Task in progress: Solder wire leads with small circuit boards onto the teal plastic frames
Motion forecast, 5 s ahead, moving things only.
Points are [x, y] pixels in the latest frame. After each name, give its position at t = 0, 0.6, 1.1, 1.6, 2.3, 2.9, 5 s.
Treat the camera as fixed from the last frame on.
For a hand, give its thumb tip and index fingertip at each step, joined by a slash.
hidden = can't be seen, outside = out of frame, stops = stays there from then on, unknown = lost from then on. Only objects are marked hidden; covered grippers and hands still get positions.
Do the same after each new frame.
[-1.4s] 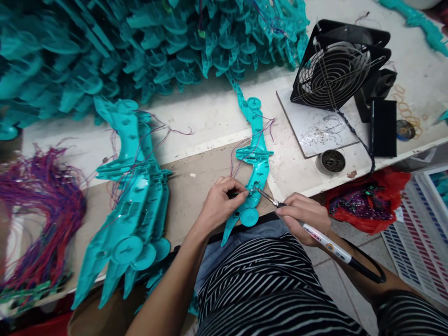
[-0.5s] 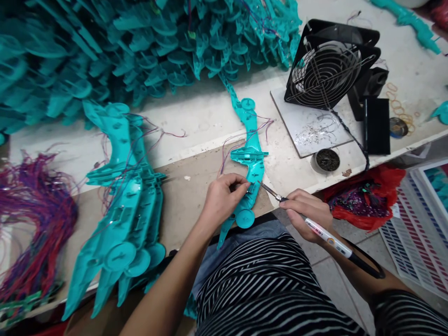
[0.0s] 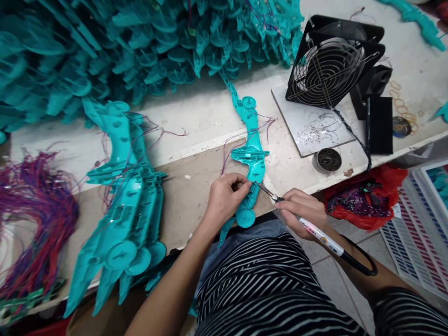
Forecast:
white soldering iron: [303, 222] [303, 222] [311, 216] [310, 202] [303, 185] [245, 212] hidden
teal plastic frame with wires: [251, 156] [251, 156] [251, 156] [251, 156] [252, 153] [100, 185] hidden
stack of wired teal frames: [128, 191] [128, 191] [128, 191] [128, 191] [128, 191] [130, 201] [168, 293]
left hand: [250, 183]/[249, 187] [250, 183]/[249, 187] [251, 184]/[249, 187] [242, 176]/[238, 172] [260, 198]/[251, 174] [129, 223]/[106, 198] [161, 298]/[173, 293]
right hand: [283, 209]/[274, 209] [283, 211]/[273, 209] [290, 203]/[279, 200] [298, 197]/[288, 182] [290, 178]/[289, 166] [226, 207]/[222, 194] unknown

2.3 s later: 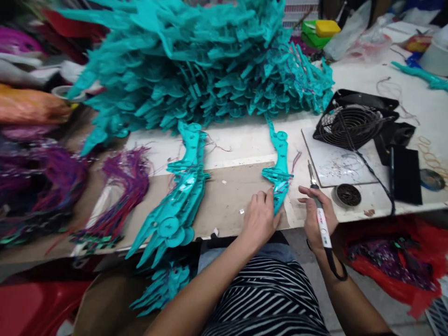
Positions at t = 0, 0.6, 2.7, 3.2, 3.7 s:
white soldering iron: [319, 209] [266, 218] hidden [234, 192] [268, 165]
teal plastic frame with wires: [279, 175] [179, 174] hidden hidden hidden
stack of wired teal frames: [183, 185] [183, 190] [170, 290] [172, 289] hidden
left hand: [278, 213]/[274, 191] [184, 204]/[175, 183] [164, 291]/[174, 291] [167, 284]/[163, 287] [43, 175]/[22, 155]
right hand: [308, 200]/[308, 191] [251, 211]/[252, 199] unknown

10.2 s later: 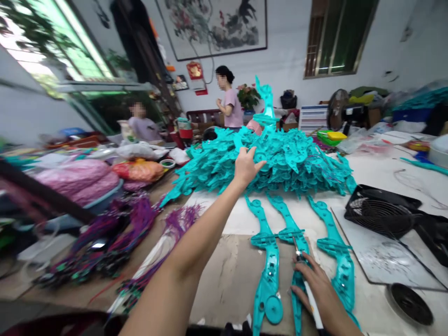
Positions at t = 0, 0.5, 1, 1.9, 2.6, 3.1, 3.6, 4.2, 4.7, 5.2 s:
white soldering iron: [308, 289] [311, 290] [326, 297] [316, 307] [341, 277] [320, 281] [318, 278] [318, 278] [320, 279] [322, 279]
teal plastic frame: [293, 237] [296, 239] [299, 243] [302, 255] [308, 250] [306, 244] stops
teal plastic frame: [262, 121] [232, 258] [244, 244] [244, 241] [254, 239] [250, 232] stops
red and purple wire lead with circuit board: hidden hidden hidden hidden hidden hidden [147, 265] [123, 274] [127, 271] [120, 244]
left hand: [264, 162]/[257, 148] outside/[209, 332] [237, 312]/[231, 281] [258, 304]/[252, 272] [278, 327]/[277, 286] [207, 261]/[208, 248] [146, 266]/[144, 273] [117, 259]/[114, 267] [128, 265]/[124, 270] [122, 239]/[114, 245]
right hand: [297, 283]/[293, 269] [298, 282]/[295, 268] [306, 285]/[306, 268] [305, 293]/[297, 278] [324, 266]/[325, 252] [301, 280]/[306, 260] [298, 280]/[306, 257] [299, 276]/[307, 258] unknown

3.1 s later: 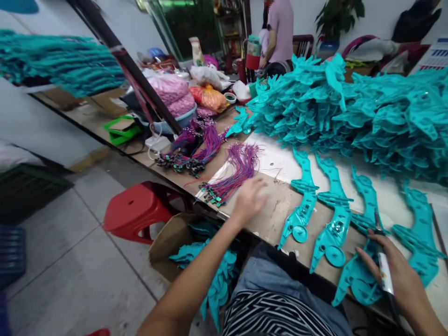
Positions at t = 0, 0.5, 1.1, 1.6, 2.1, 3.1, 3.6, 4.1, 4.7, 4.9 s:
white soldering iron: [383, 263] [382, 260] [382, 260] [382, 261] [383, 262] [391, 261] [433, 268] [439, 251] [355, 206] [342, 229]
red and purple wire lead with circuit board: hidden [215, 177] [201, 176] [204, 175] [201, 153] [233, 103] [235, 125] [254, 130] [312, 157] [288, 187]
left hand: [267, 194]/[267, 184] [215, 177]/[213, 181] [197, 164]/[196, 168] [204, 171]/[202, 174] [202, 149]/[197, 152] [239, 64]/[238, 78] [243, 100]/[236, 109] [257, 114]/[259, 120] [325, 152]/[304, 155] [274, 169]/[264, 164]

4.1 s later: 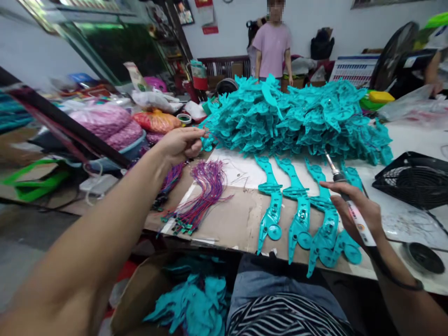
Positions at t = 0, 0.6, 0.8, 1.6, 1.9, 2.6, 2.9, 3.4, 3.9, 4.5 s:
white soldering iron: [352, 209] [298, 194] [293, 217] [302, 275] [295, 266] [288, 248] [288, 243] [278, 237] [289, 233] [348, 232]
red and purple wire lead with circuit board: [209, 149] [257, 164] [244, 194] [241, 252] [231, 239] [235, 220] [235, 217] [230, 212] [249, 213] [255, 214]
left hand: [206, 136]/[208, 141] [257, 161]/[247, 165] [224, 184]/[218, 181] [215, 252]/[210, 249] [201, 235]/[197, 229] [209, 214]/[204, 208] [216, 209]/[209, 206] [205, 198]/[202, 199] [206, 187]/[200, 187] [262, 176]/[260, 179]
right hand: [331, 195]/[326, 184] [274, 184]/[272, 176] [271, 209]/[265, 200] [283, 265]/[277, 259] [281, 256]/[271, 249] [278, 235]/[271, 234] [277, 232]/[271, 229] [268, 226]/[263, 224] [274, 224]/[272, 222] [330, 222]/[328, 216]

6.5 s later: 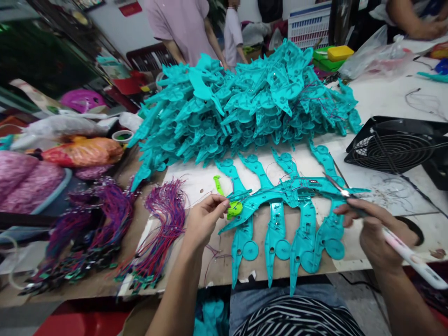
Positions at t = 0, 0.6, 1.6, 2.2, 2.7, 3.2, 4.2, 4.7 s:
white soldering iron: [385, 233] [310, 214] [375, 233] [395, 250] [384, 251] [366, 249] [440, 277] [426, 251]
left hand: [231, 201]/[228, 203] [275, 214]/[277, 210] [342, 216]/[325, 216] [365, 237]/[347, 242] [368, 239]/[339, 238] [349, 233]/[341, 238] [344, 234]/[319, 229] [364, 248]/[334, 239]
right hand: [347, 210]/[336, 202] [285, 207]/[284, 195] [339, 213]/[349, 202] [355, 227]/[361, 218] [356, 233]/[350, 229] [348, 233]/[341, 221] [410, 247]/[410, 240] [396, 238]/[421, 228]

